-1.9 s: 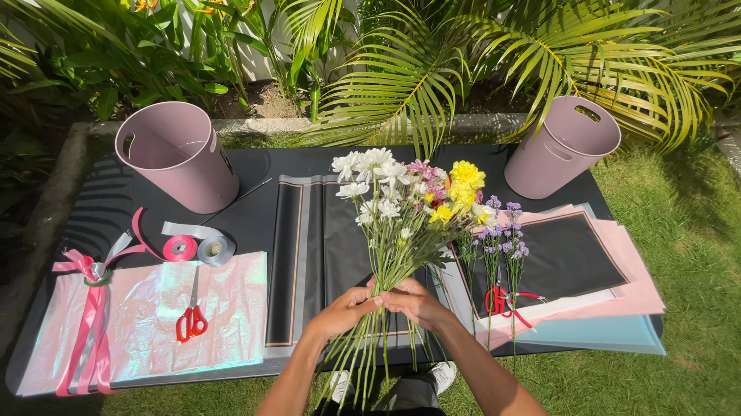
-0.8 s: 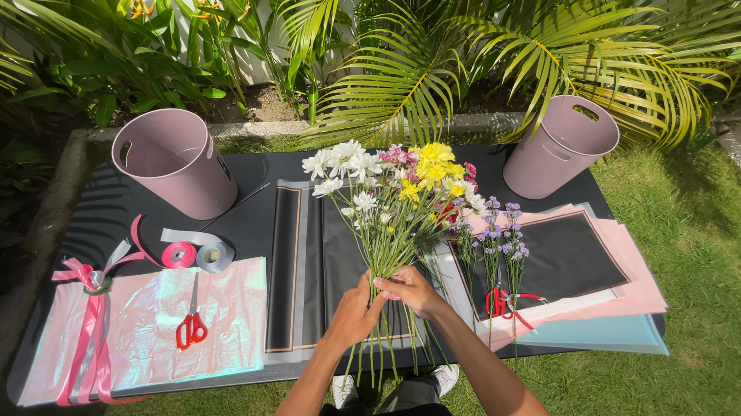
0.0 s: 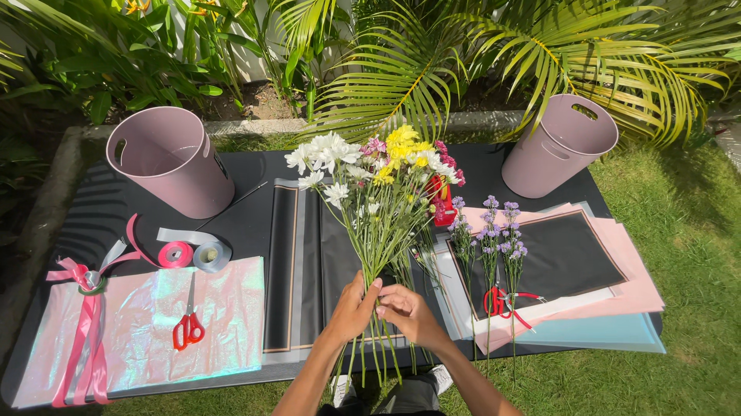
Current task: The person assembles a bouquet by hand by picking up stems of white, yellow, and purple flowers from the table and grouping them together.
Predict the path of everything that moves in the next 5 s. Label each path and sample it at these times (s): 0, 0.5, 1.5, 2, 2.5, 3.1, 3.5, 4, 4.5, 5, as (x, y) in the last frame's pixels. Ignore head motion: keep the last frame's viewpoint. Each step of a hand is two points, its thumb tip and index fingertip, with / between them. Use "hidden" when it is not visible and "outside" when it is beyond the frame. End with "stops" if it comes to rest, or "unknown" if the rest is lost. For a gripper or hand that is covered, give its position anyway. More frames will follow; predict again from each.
mixed flower bouquet: (374, 225) (375, 222) (347, 242) (317, 250) (322, 242) (338, 230) (338, 226) (344, 227) (352, 222) (355, 216)
white chrysanthemum stem: hidden hidden hidden (398, 256) (398, 213) (332, 211) hidden hidden hidden hidden
left hand: (380, 281)/(368, 296) (378, 281)/(367, 296) (353, 289)/(341, 308) (324, 296)/(333, 313) (332, 280)/(340, 298) (354, 272)/(360, 284) (358, 275)/(359, 291) (362, 277)/(349, 271) (363, 272)/(368, 284) (363, 266)/(371, 279)
right hand: (378, 310)/(374, 297) (372, 312)/(370, 312) (395, 306)/(395, 301) (420, 302)/(423, 309) (407, 285)/(402, 279) (374, 291)/(364, 283) (371, 291)/(378, 306) (371, 300)/(361, 290) (374, 303)/(366, 306) (371, 297)/(368, 284)

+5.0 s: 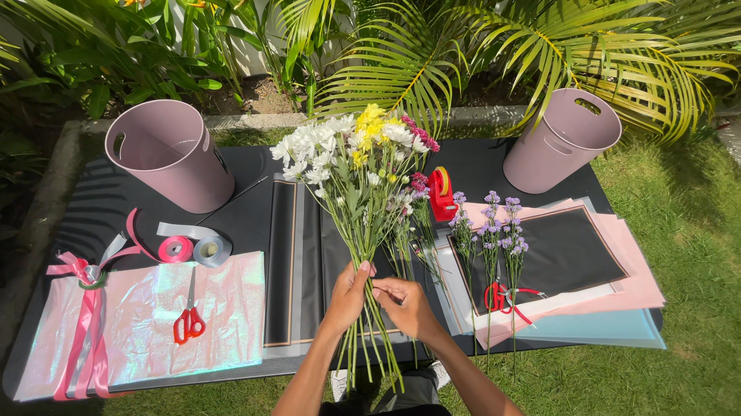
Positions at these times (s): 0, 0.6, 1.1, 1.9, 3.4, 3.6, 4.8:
mixed flower bouquet: (358, 213) (360, 215) (345, 217) (316, 223) (355, 213) (364, 210) (400, 216)
pale pink flower stem: hidden hidden (402, 253) (396, 251) (375, 197) (352, 200) hidden
left hand: (366, 262)/(374, 276) (369, 269)/(379, 280) (353, 263)/(361, 279) (332, 273)/(344, 284) (368, 256)/(383, 269) (374, 258)/(390, 268) (394, 281)/(396, 301)
right hand: (373, 293)/(370, 280) (379, 296)/(369, 278) (408, 289)/(404, 281) (397, 301)/(409, 303) (399, 299)/(392, 292) (390, 300)/(385, 288) (390, 278)/(372, 270)

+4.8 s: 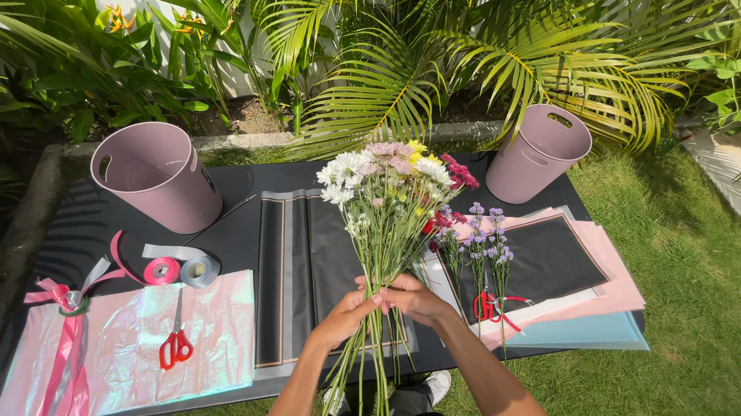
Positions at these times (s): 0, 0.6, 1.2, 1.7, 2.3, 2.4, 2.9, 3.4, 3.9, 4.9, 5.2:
mixed flower bouquet: (386, 231) (394, 231) (395, 214) (378, 212) (375, 212) (373, 214) (381, 218) (360, 218) (353, 223) (308, 237) (323, 225)
white chrysanthemum stem: hidden hidden hidden hidden hidden hidden hidden hidden hidden (387, 253) (388, 213)
left hand: (382, 294)/(384, 315) (382, 305)/(389, 309) (370, 273)/(360, 277) (364, 275)/(360, 283) (363, 275)/(358, 283) (361, 273)/(355, 270) (370, 282)/(365, 294) (363, 274)/(367, 291) (355, 276)/(361, 294) (317, 286)/(328, 295) (338, 275)/(344, 289)
right hand: (378, 292)/(360, 285) (374, 291)/(378, 312) (367, 264)/(370, 283) (367, 265)/(367, 267) (371, 274)/(372, 261) (364, 292)/(363, 275) (376, 275)/(368, 282) (367, 313)/(365, 302) (373, 315)/(368, 311) (391, 306)/(389, 305) (380, 301)/(378, 297)

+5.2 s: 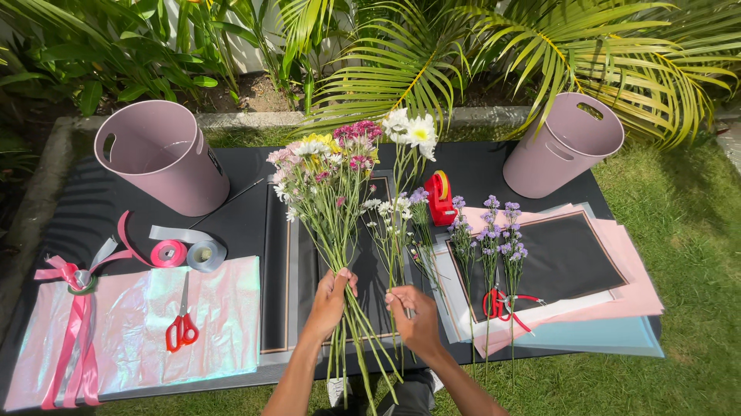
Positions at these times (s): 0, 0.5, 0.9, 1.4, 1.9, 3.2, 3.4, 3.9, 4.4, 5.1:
mixed flower bouquet: (332, 217) (341, 215) (346, 214) (352, 219) (376, 224) (399, 209) (400, 213) (373, 217) (356, 231) (327, 234)
white chrysanthemum stem: (401, 208) (338, 215) (346, 208) (355, 212) hidden hidden hidden hidden hidden hidden
white chrysanthemum stem: hidden hidden hidden hidden hidden hidden hidden hidden (399, 263) (418, 227)
left hand: (346, 270)/(352, 284) (355, 270)/(370, 269) (356, 271)/(372, 272) (361, 278)/(370, 290) (373, 290)/(379, 307) (369, 278)/(371, 271) (371, 280)/(375, 284) (364, 278)/(368, 294) (352, 281)/(358, 297) (335, 281)/(343, 299)
right hand: (388, 299)/(387, 295) (369, 305)/(368, 304) (370, 307)/(367, 301) (373, 310)/(368, 317) (369, 288)/(385, 301) (366, 267)/(350, 262) (365, 265)/(358, 272) (368, 321)/(369, 293) (391, 311)/(394, 301) (411, 303)/(407, 300)

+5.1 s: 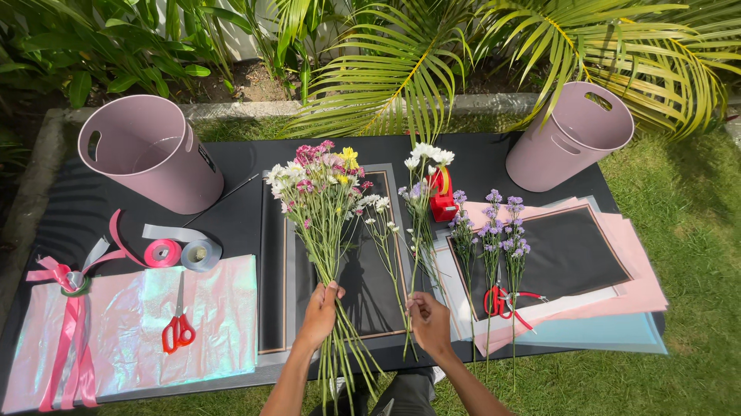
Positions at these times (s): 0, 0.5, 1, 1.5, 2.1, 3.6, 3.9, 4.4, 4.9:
mixed flower bouquet: (324, 233) (344, 221) (344, 220) (347, 221) (354, 221) (360, 205) (360, 205) (352, 226) (339, 236)
white chrysanthemum stem: (418, 225) (333, 216) (335, 213) (337, 217) (341, 217) hidden hidden hidden hidden
left hand: (333, 283)/(341, 300) (353, 276)/(370, 284) (354, 279)/(372, 288) (356, 281)/(372, 292) (359, 281)/(375, 300) (362, 276)/(357, 275) (361, 275)/(357, 279) (355, 286)/(359, 300) (346, 285)/(353, 313)
right hand: (411, 304)/(407, 300) (373, 311)/(370, 297) (369, 315)/(366, 318) (371, 323)/(366, 322) (370, 321)/(365, 324) (347, 260)/(351, 264) (347, 261)/(355, 268) (355, 280)/(359, 280) (357, 329)/(355, 330)

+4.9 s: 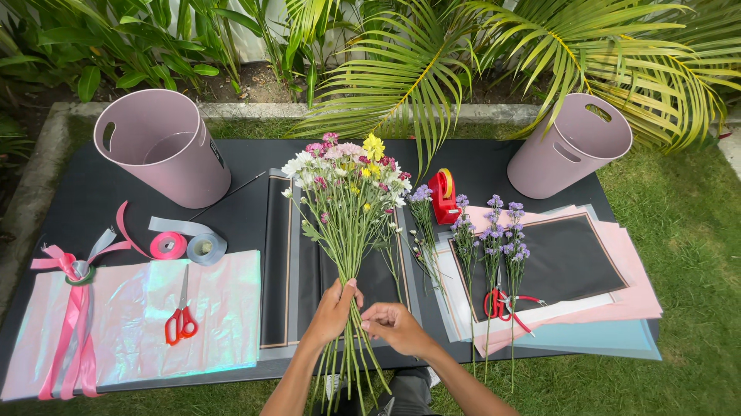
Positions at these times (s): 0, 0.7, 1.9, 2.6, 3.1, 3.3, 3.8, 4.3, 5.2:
mixed flower bouquet: (347, 231) (339, 231) (341, 227) (350, 224) (357, 225) (357, 226) (358, 233) (369, 226) (383, 231)
slender white flower stem: (393, 257) (393, 257) (391, 204) (359, 217) (360, 219) (360, 220) hidden hidden hidden
left hand: (353, 279)/(359, 307) (346, 279)/(353, 305) (349, 275)/(355, 297) (359, 278)/(363, 293) (366, 281)/(361, 295) (367, 284)/(352, 300) (368, 289)/(354, 304) (378, 278)/(364, 296) (390, 280)/(387, 297)
right hand: (362, 323)/(359, 325) (357, 320)/(354, 324) (387, 298)/(376, 297) (371, 311)/(377, 329) (371, 313)/(387, 332) (372, 316)/(386, 333) (371, 321)/(383, 338) (382, 309)/(370, 298) (477, 321)/(482, 316)

